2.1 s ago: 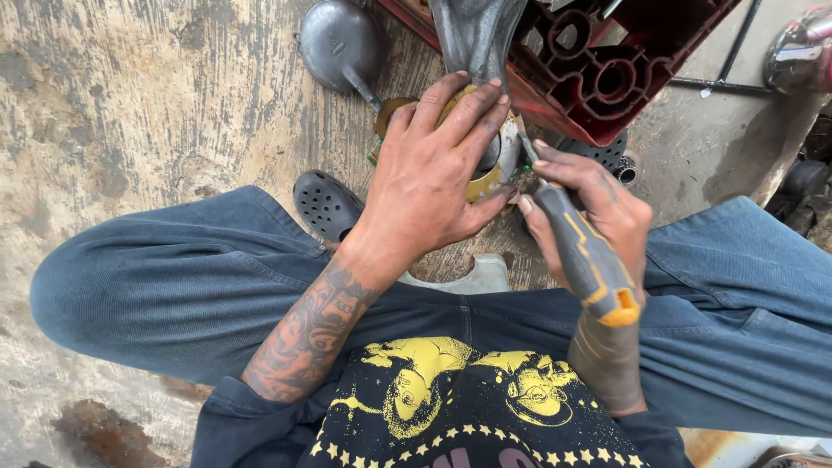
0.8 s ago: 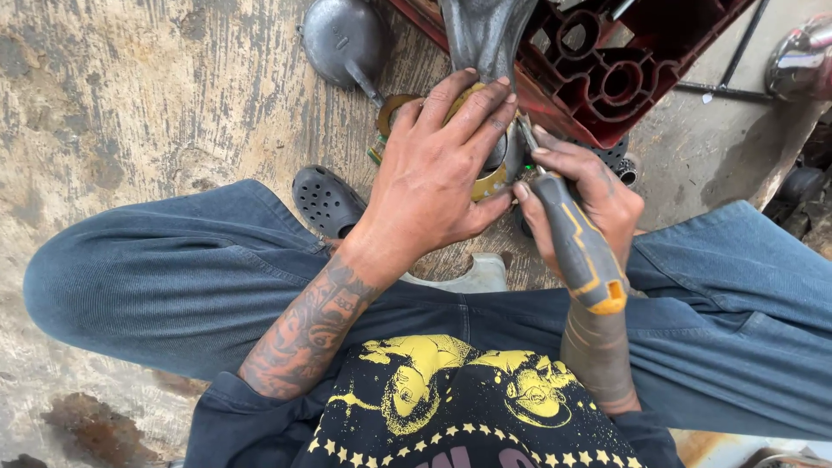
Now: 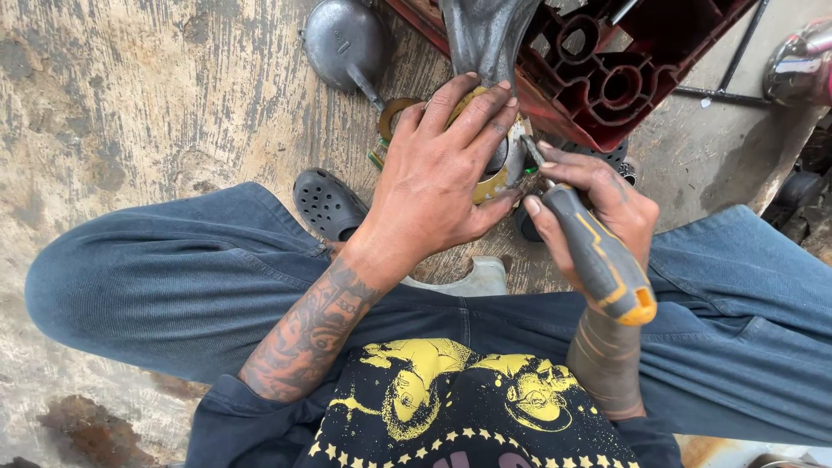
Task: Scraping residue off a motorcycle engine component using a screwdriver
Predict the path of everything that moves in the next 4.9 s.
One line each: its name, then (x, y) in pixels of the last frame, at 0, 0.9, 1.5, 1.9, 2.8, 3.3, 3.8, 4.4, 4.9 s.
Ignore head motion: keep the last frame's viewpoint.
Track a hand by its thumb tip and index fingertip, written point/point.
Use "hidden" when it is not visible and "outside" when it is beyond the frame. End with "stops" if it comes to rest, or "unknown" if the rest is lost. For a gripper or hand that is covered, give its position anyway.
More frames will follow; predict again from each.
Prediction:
grey and orange screwdriver: (586, 239) (578, 233) (579, 234) (582, 242) (582, 234) (594, 235) (588, 240) (582, 243) (602, 215)
right hand: (529, 197)/(543, 171) (522, 186)/(540, 164) (525, 189)/(541, 162) (527, 198)/(543, 175) (526, 190)/(544, 162) (537, 193)/(551, 171) (533, 197)/(547, 174) (528, 202)/(540, 184) (548, 183)/(564, 163)

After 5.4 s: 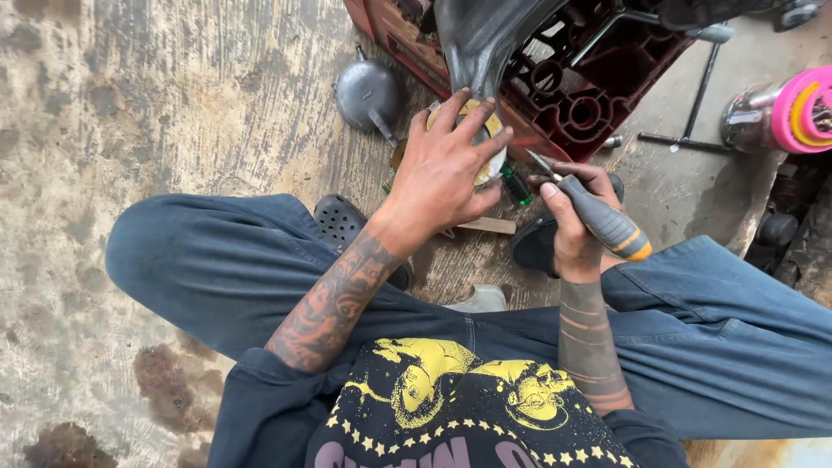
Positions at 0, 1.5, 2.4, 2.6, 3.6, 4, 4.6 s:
grey and orange screwdriver: (594, 212) (530, 230) (528, 220) (529, 220) (535, 217) stops
left hand: (499, 187)/(509, 131) (497, 170)/(497, 116) (498, 158)/(496, 115) stops
right hand: (546, 186)/(558, 170) (498, 191)/(514, 176) (494, 183)/(511, 169) stops

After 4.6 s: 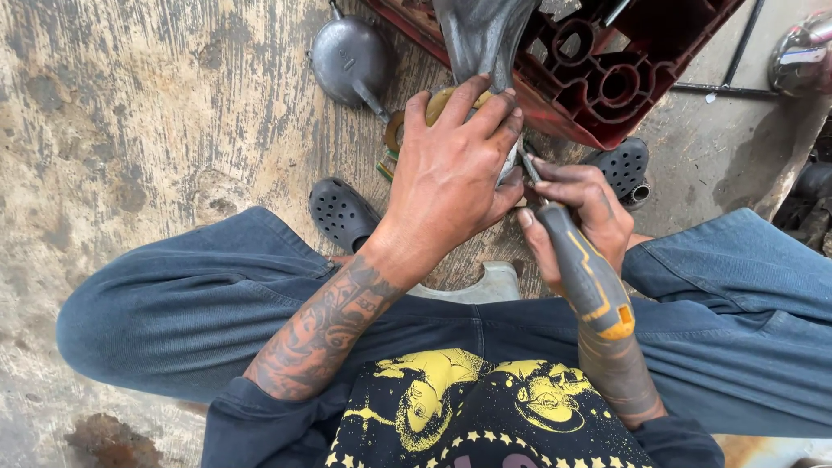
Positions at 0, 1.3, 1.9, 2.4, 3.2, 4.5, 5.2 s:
right hand: (523, 208)/(539, 191) (526, 197)/(543, 181) (524, 202)/(543, 180) (517, 208)/(528, 198) (528, 201)/(547, 181) (525, 193)/(542, 174) (521, 195)/(540, 179)

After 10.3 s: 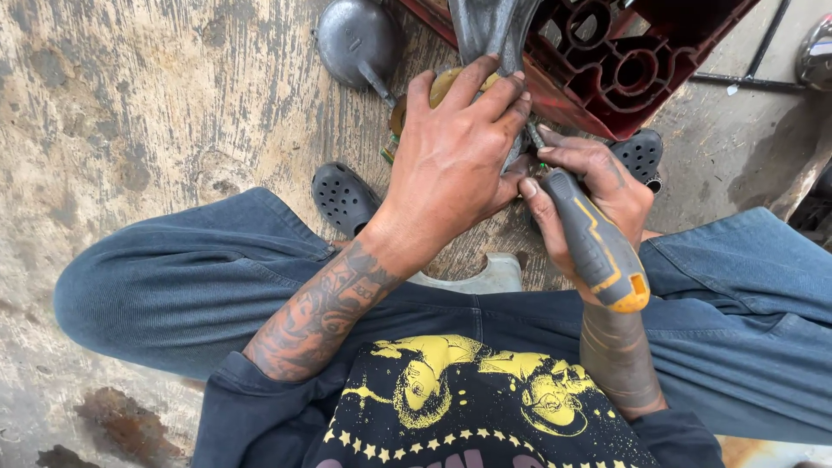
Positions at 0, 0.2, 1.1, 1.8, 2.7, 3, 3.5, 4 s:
grey and orange screwdriver: (586, 226) (587, 224) (591, 236) (585, 233) (598, 241) (592, 236) (615, 236) (607, 248)
left hand: (522, 164)/(523, 100) (525, 159)/(523, 99) (524, 161)/(522, 102) (524, 161)/(540, 39) (525, 167)/(531, 48) (525, 166)/(532, 50) (524, 169)/(534, 48) (514, 194)/(535, 54)
right hand: (527, 178)/(543, 154) (528, 178)/(542, 153) (528, 189)/(543, 167) (519, 185)/(534, 163) (524, 199)/(537, 176) (520, 196)/(535, 172) (533, 205)/(546, 182) (530, 217)/(538, 192)

